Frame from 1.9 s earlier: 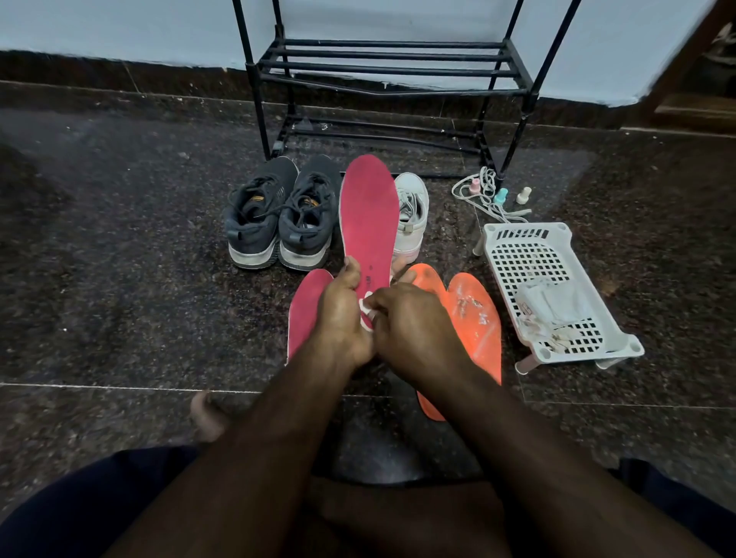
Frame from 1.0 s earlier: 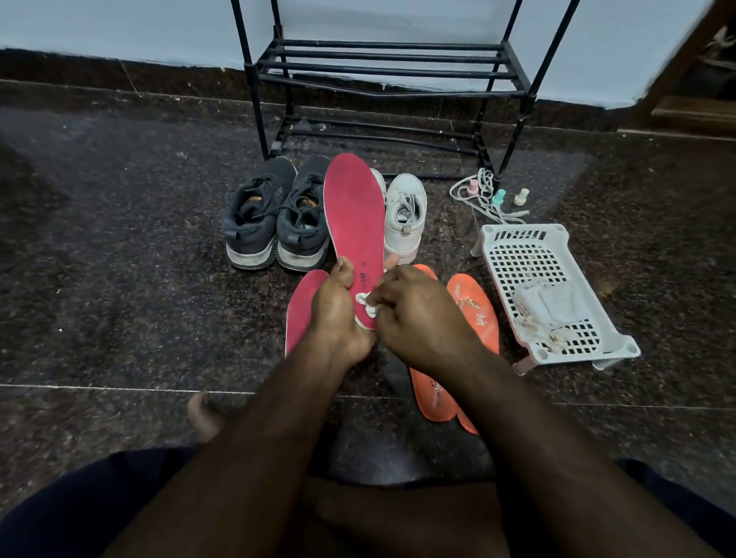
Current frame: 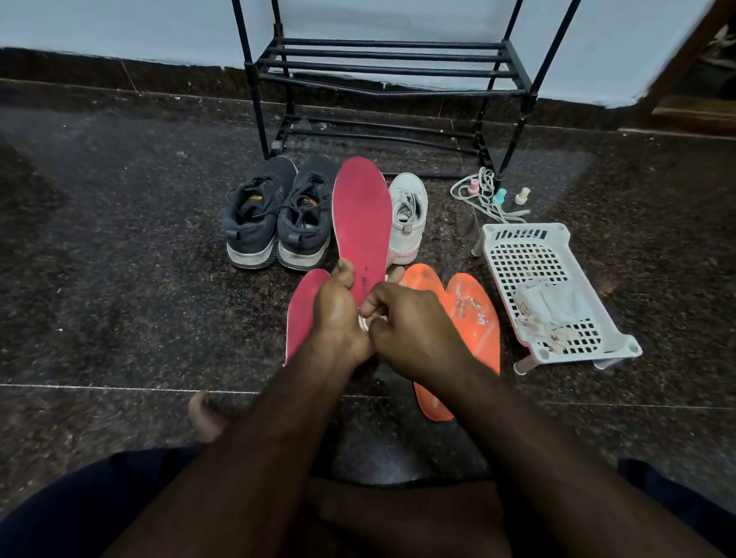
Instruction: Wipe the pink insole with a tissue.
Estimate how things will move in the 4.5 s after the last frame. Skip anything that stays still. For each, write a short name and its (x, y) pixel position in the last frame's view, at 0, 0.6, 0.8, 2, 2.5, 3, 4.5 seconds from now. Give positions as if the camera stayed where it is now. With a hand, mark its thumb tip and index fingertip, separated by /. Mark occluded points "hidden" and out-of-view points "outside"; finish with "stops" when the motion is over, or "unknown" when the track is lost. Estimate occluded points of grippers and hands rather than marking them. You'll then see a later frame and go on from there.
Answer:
pink insole: (362, 238) (370, 234) (371, 235) (384, 267) (391, 302) (401, 305) (380, 288)
crumpled white tissue: (366, 321) (382, 297) (370, 300) (392, 299) (381, 278) (398, 260) (388, 299)
left hand: (346, 260)/(383, 261) (352, 259)/(390, 261) (349, 257)/(388, 266) (367, 249)/(407, 258) (365, 257)/(416, 273) (382, 258)/(421, 284) (366, 266)/(393, 275)
right hand: (381, 322)/(362, 316) (397, 292)/(378, 289) (380, 311)/(374, 307) (386, 301)/(387, 299) (394, 280)/(383, 273) (416, 265)/(403, 256) (392, 303)/(377, 294)

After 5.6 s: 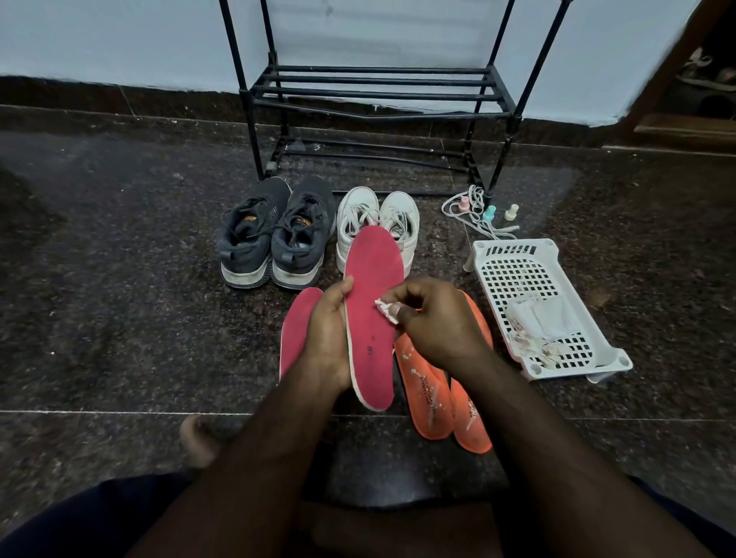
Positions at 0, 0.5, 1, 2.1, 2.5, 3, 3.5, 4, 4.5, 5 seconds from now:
pink insole: (371, 315) (383, 342) (386, 349) (386, 357) (371, 347) (354, 335) (356, 343) (354, 349) (356, 350) (354, 399)
crumpled white tissue: (388, 309) (388, 298) (417, 285) (385, 299) (395, 310) (387, 357) (378, 361) (376, 365) (366, 358) (378, 321)
left hand: (353, 281)/(391, 286) (365, 291)/(391, 293) (377, 292)/(396, 295) (379, 297)/(397, 298) (352, 288)/(376, 291) (336, 281)/(366, 292) (268, 311)/(270, 294) (277, 327)/(280, 317) (292, 348)/(276, 330) (296, 332)/(302, 326)
right hand: (389, 305)/(383, 303) (400, 301)/(391, 296) (411, 285)/(412, 281) (394, 298)/(388, 292) (393, 308)/(388, 301) (367, 345)/(378, 350) (368, 352)/(380, 358) (362, 350)/(376, 366) (363, 355)/(373, 366) (381, 311)/(370, 312)

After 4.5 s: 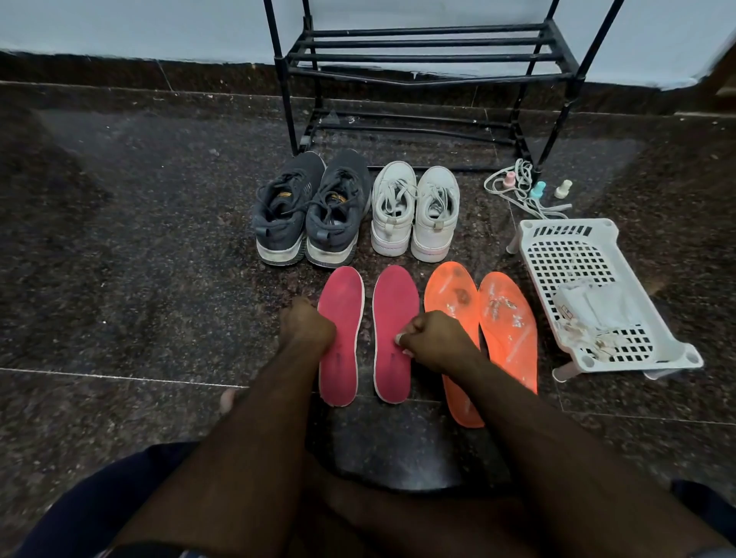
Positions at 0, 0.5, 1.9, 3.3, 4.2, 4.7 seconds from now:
pink insole: (392, 333) (403, 380) stops
pink insole: (342, 335) (348, 320) (437, 324) (440, 343) (434, 336) (392, 313)
crumpled white tissue: (401, 341) (416, 303) (420, 285) (407, 291) (420, 276) (403, 312)
left hand: (326, 327)/(310, 308) (331, 311)/(336, 305) (399, 277)/(422, 284) (396, 262)/(437, 286) (397, 259)/(443, 280) (358, 248)/(403, 275)
right hand: (398, 337)/(409, 349) (419, 294)/(407, 293) (427, 281)/(425, 279) (413, 289)/(407, 285) (426, 271)/(433, 268) (400, 310)/(415, 298)

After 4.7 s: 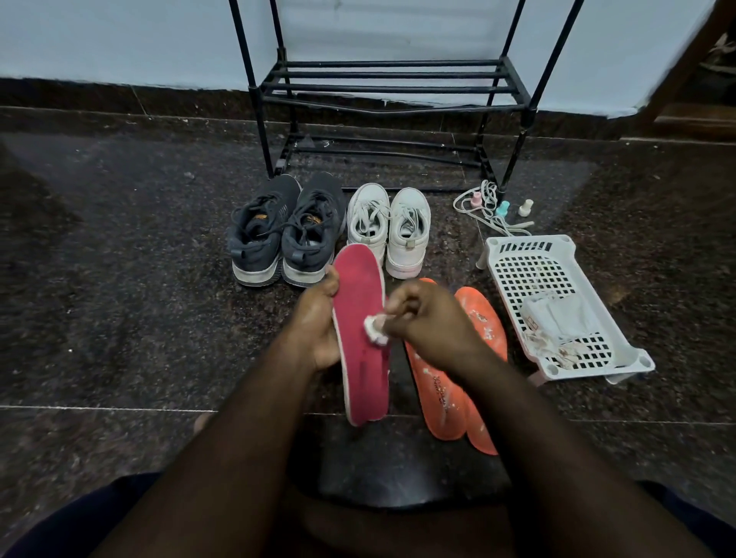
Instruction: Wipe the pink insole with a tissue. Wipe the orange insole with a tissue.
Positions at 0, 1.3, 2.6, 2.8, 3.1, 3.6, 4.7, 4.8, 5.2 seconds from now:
pink insole: (358, 331) (322, 352) (311, 336) stops
crumpled white tissue: (376, 329) (438, 306) (448, 344) (450, 340) (449, 332) (448, 295) (421, 259) (408, 264) (389, 281)
orange insole: (435, 380) (435, 380) (456, 358) (457, 356) (450, 351) (457, 350) (386, 316) (393, 319) (395, 340)
left hand: (332, 268)/(377, 293) (324, 340)/(320, 308) (428, 348)/(405, 328) (424, 337)/(415, 331) (408, 303)/(428, 320) (390, 291)/(426, 295) (369, 276)/(415, 278) (372, 280)/(417, 281) (375, 286)/(414, 289)
right hand: (373, 327)/(387, 315) (439, 302)/(441, 292) (453, 333)/(450, 337) (454, 332)/(450, 327) (451, 328)/(447, 315) (452, 291)/(452, 278) (429, 255)/(426, 241) (411, 268)/(411, 250) (396, 286)/(390, 279)

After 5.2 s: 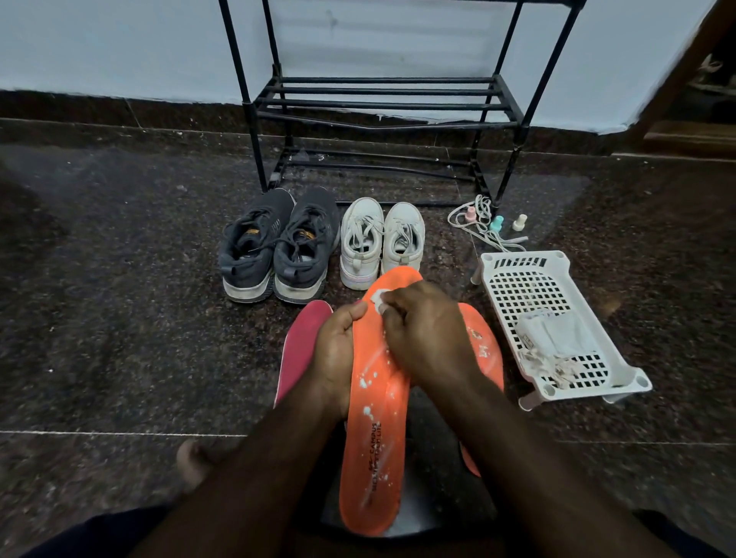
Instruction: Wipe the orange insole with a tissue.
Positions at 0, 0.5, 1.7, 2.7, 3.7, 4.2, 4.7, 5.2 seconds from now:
crumpled white tissue: (381, 300) (373, 307) (393, 301) (413, 295) (384, 298) (365, 317) (407, 292) (410, 280)
orange insole: (378, 394) (376, 397) (380, 399) (375, 399) (376, 400) (373, 396) (371, 388) (390, 366)
left hand: (367, 306)/(407, 310) (363, 309)/(406, 313) (371, 310)/(416, 315) (376, 313)/(415, 321) (375, 301)/(414, 311) (369, 299)/(412, 316) (360, 293)/(404, 298) (372, 293)/(421, 311)
right hand: (388, 306)/(383, 299) (390, 314)/(377, 306) (410, 305)/(398, 298) (419, 297)/(417, 289) (393, 310)/(385, 300) (373, 318)/(364, 313) (406, 287)/(404, 281) (408, 290)/(407, 274)

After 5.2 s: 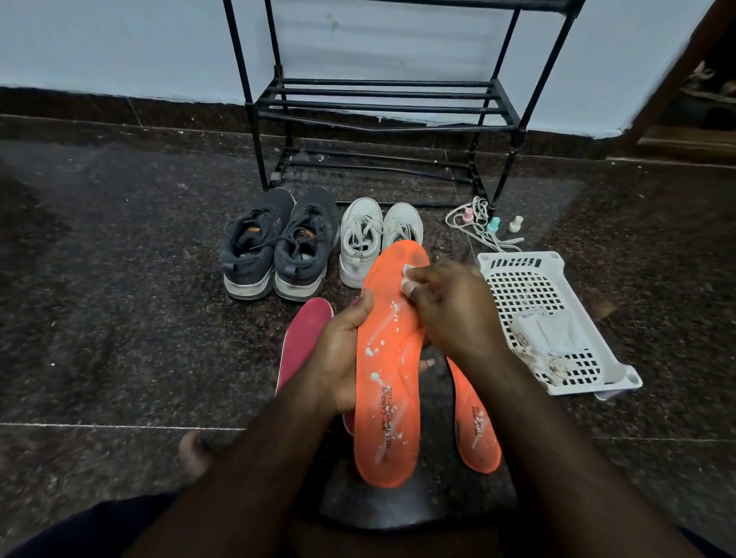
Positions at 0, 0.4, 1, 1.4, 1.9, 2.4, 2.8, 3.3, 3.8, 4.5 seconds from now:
crumpled white tissue: (408, 277) (387, 307) (381, 319) (380, 321) (366, 332) (380, 325) (368, 326) (350, 338) (354, 352) (355, 362)
orange insole: (389, 359) (380, 360) (378, 362) (377, 362) (366, 364) (376, 360) (373, 364) (364, 363) stops
left hand: (372, 290)/(419, 308) (364, 292)/(410, 309) (355, 294)/(402, 307) (354, 294)/(401, 305) (353, 294)/(403, 308) (349, 296)/(397, 307) (358, 298)/(410, 311) (348, 291)/(402, 310) (349, 291)/(400, 305) (349, 295)/(394, 310)
right hand: (407, 287)/(405, 272) (392, 309)/(385, 298) (385, 321)/(375, 313) (382, 323)/(373, 314) (372, 336)/(361, 331) (387, 321)/(378, 306) (376, 324)/(366, 317) (356, 339)/(344, 328) (362, 347)/(347, 341) (362, 355)/(345, 354)

